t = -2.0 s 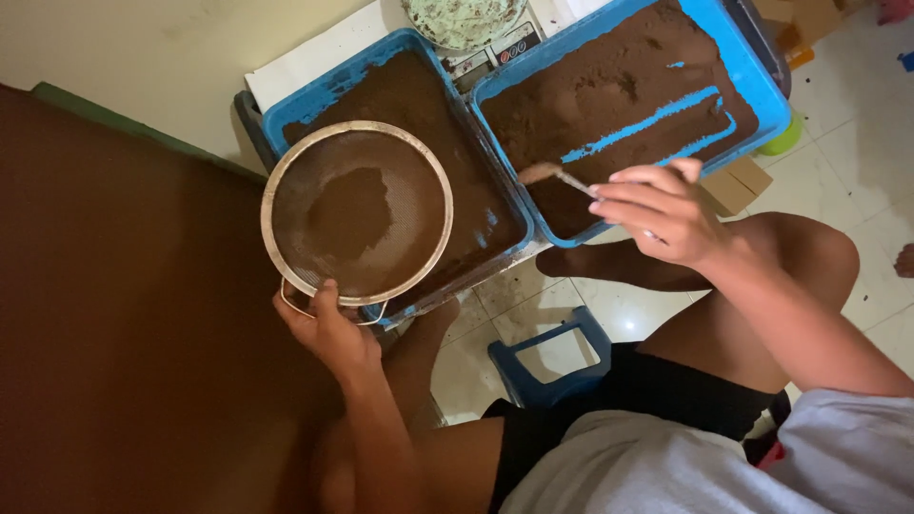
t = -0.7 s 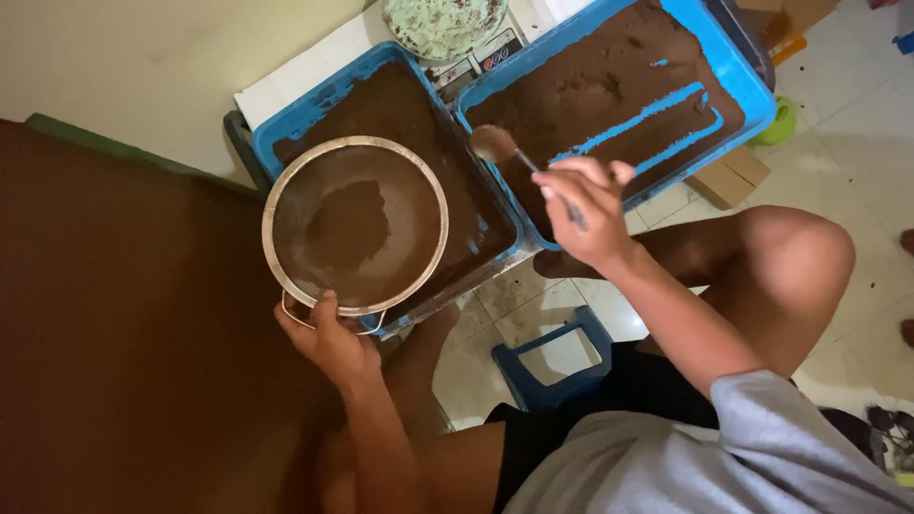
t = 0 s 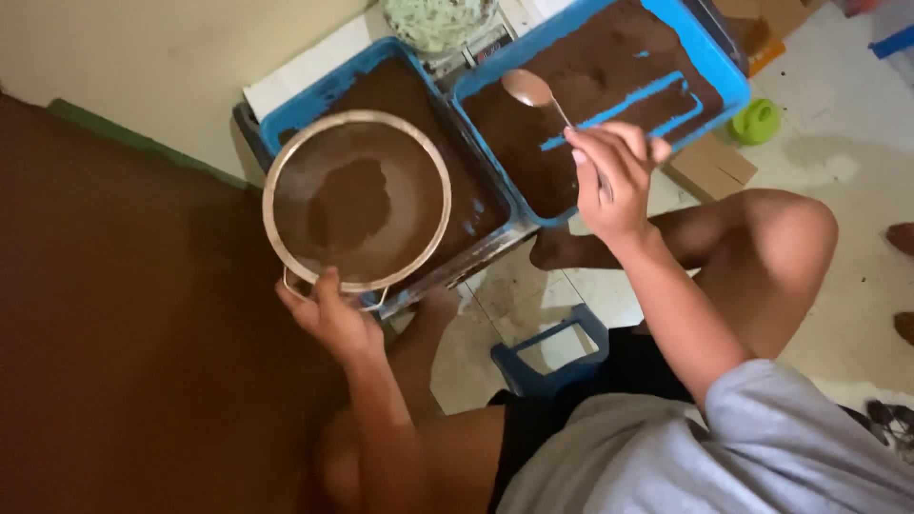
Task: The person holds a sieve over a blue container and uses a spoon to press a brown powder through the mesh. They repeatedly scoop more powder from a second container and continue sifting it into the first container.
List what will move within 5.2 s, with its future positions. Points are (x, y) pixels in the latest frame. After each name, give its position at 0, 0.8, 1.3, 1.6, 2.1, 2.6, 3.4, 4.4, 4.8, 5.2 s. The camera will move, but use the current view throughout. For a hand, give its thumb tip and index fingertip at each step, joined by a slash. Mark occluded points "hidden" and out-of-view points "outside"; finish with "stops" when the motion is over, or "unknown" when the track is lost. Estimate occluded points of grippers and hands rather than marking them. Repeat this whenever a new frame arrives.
round metal mesh sieve: (357, 201) (339, 204) (333, 210) (341, 219) (339, 223) (339, 217) (324, 161) (338, 171) (346, 176) (346, 168)
metal spoon: (561, 113) (396, 242) (369, 234) (346, 200) (333, 188) (334, 189) (407, 103) (395, 147) (401, 149) (391, 170)
left hand: (330, 266)/(290, 261) (321, 265)/(294, 266) (316, 272)/(286, 274) (323, 285)/(303, 284) (319, 289)/(299, 290) (322, 286)/(299, 278) (291, 229)/(265, 221) (312, 232)/(283, 224) stops
right hand: (582, 145)/(567, 137) (420, 261)/(420, 248) (391, 243)/(388, 234) (372, 210)/(364, 210) (356, 190)/(343, 197) (361, 187)/(345, 200) (436, 111)/(420, 108) (423, 148)/(412, 147) (429, 144)/(415, 143) (413, 173)/(405, 172)

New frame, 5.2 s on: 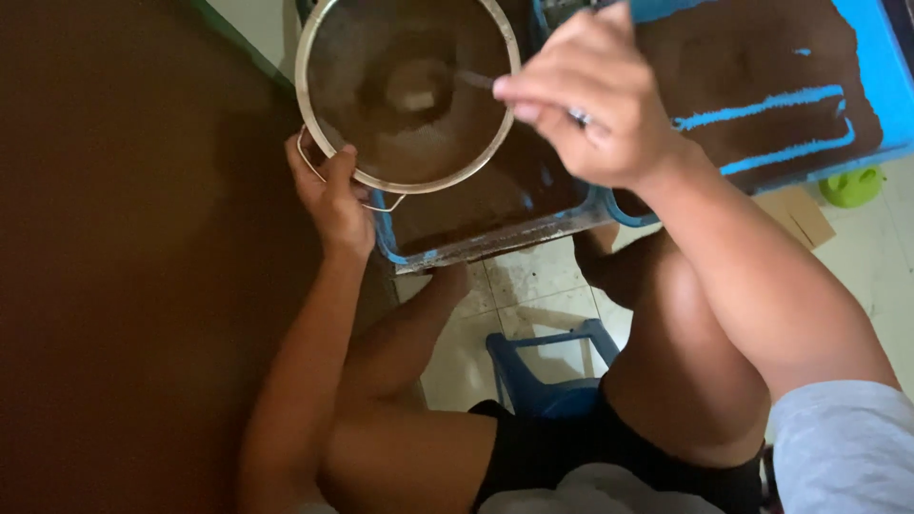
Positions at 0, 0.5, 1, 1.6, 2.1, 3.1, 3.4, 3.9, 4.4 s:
metal spoon: (484, 83) (488, 120) (486, 58) (461, 107) (449, 94) (461, 77) (483, 81) (449, 62) (468, 89)
right hand: (515, 95)/(501, 93) (499, 122)/(496, 123) (520, 84)/(504, 82) (490, 116)/(481, 122) (482, 112)/(467, 104) (483, 81)/(476, 88) (507, 85)/(500, 99) (465, 83)/(466, 79) (486, 102)/(495, 104)

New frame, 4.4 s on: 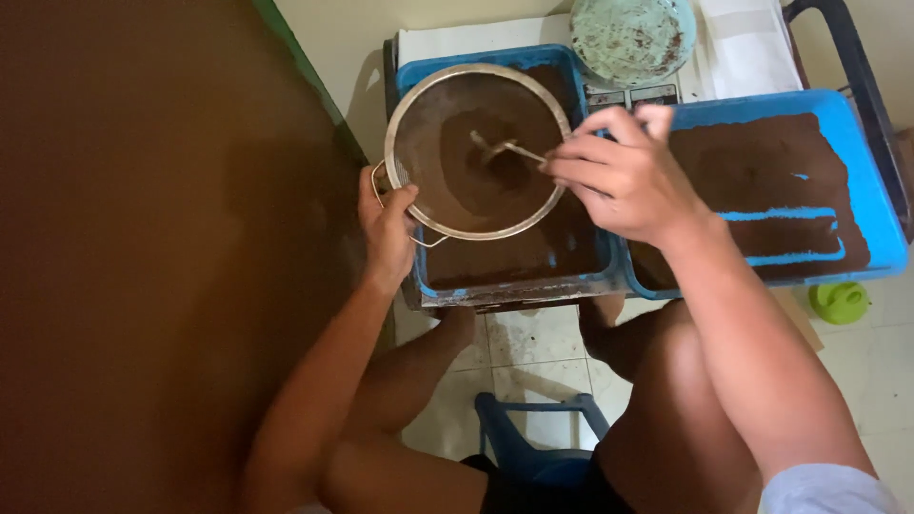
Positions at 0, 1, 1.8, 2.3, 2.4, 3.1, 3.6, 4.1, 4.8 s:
metal spoon: (534, 156) (518, 139) (517, 143) (532, 124) (550, 121) (556, 106) (543, 120) (563, 142) (520, 155)
right hand: (548, 168)/(554, 171) (530, 155)/(530, 153) (529, 159)/(532, 158) (552, 149)/(547, 145) (571, 145)/(562, 140) (590, 131)/(570, 127) (580, 137)/(558, 136) (593, 175)/(576, 159) (533, 177)/(536, 172)

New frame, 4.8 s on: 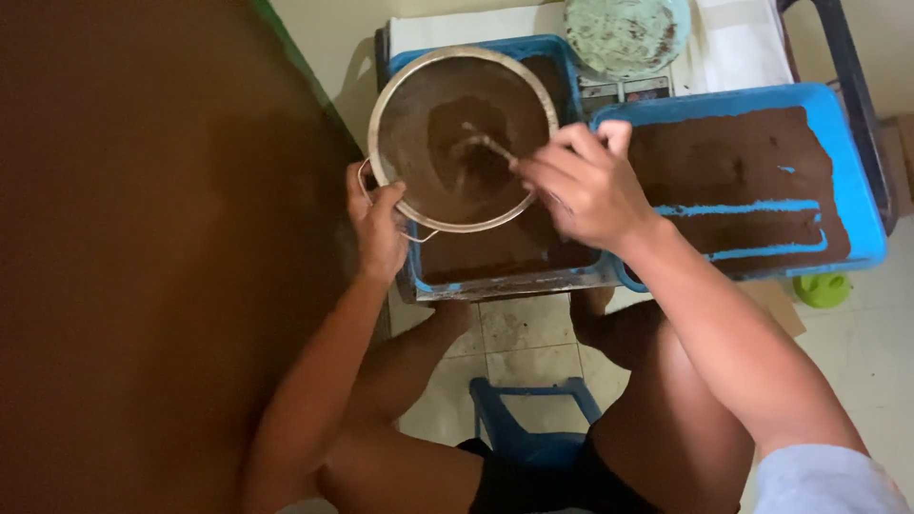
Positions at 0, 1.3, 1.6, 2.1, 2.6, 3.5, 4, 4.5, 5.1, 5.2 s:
metal spoon: (508, 156) (505, 161) (506, 122) (513, 151) (526, 135) (532, 144) (512, 171) (517, 178) (552, 148) (541, 136)
right hand: (522, 177)/(524, 172) (526, 181)/(522, 181) (520, 153)/(515, 144) (530, 169)/(525, 160) (551, 163)/(536, 150) (544, 153)/(535, 147) (536, 185)/(529, 183) (546, 185)/(542, 193) (560, 166)/(556, 162) (556, 159)/(548, 155)

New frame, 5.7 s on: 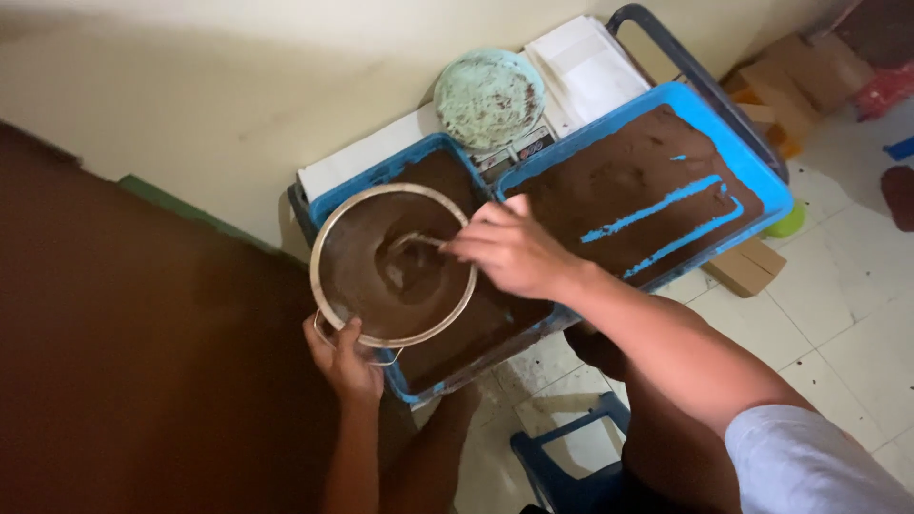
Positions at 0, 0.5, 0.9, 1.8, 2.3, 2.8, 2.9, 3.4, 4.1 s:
metal spoon: (438, 244) (434, 255) (444, 233) (413, 288) (417, 242) (413, 260) (420, 262) (414, 236) (430, 226)
right hand: (456, 256)/(453, 257) (451, 268)/(446, 263) (466, 243)/(460, 245) (434, 293)/(435, 295) (447, 259)/(436, 257) (437, 272)/(436, 271) (439, 272)/(439, 270) (437, 255)/(427, 247) (452, 245)/(445, 249)

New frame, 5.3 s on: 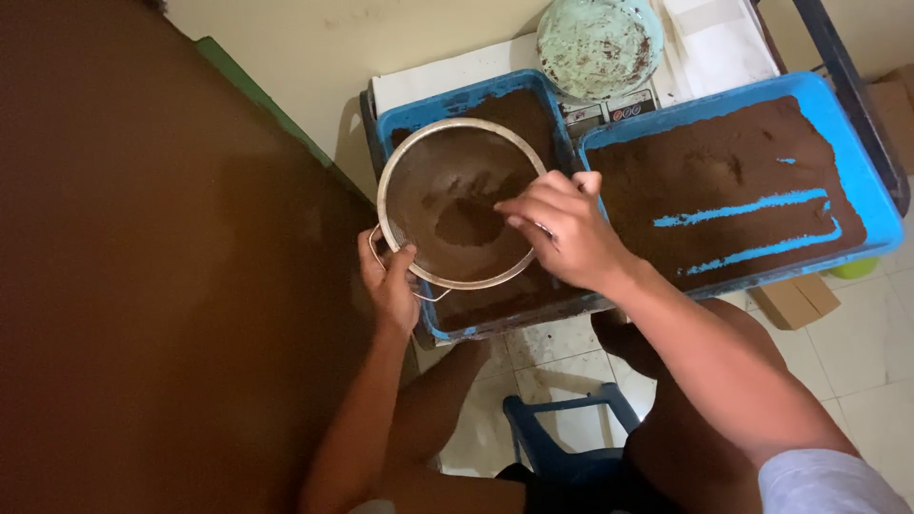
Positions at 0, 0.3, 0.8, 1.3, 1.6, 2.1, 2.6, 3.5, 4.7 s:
metal spoon: (494, 208) (490, 210) (510, 209) (528, 171) (516, 189) (509, 173) (515, 166) (525, 197) (507, 190)
right hand: (511, 208)/(508, 206) (514, 209)/(511, 206) (533, 214)/(531, 221) (538, 199)/(531, 194) (541, 203)/(528, 200) (525, 196)/(521, 191) (530, 194)/(526, 195) (532, 198)/(530, 200) (524, 213)/(519, 210)

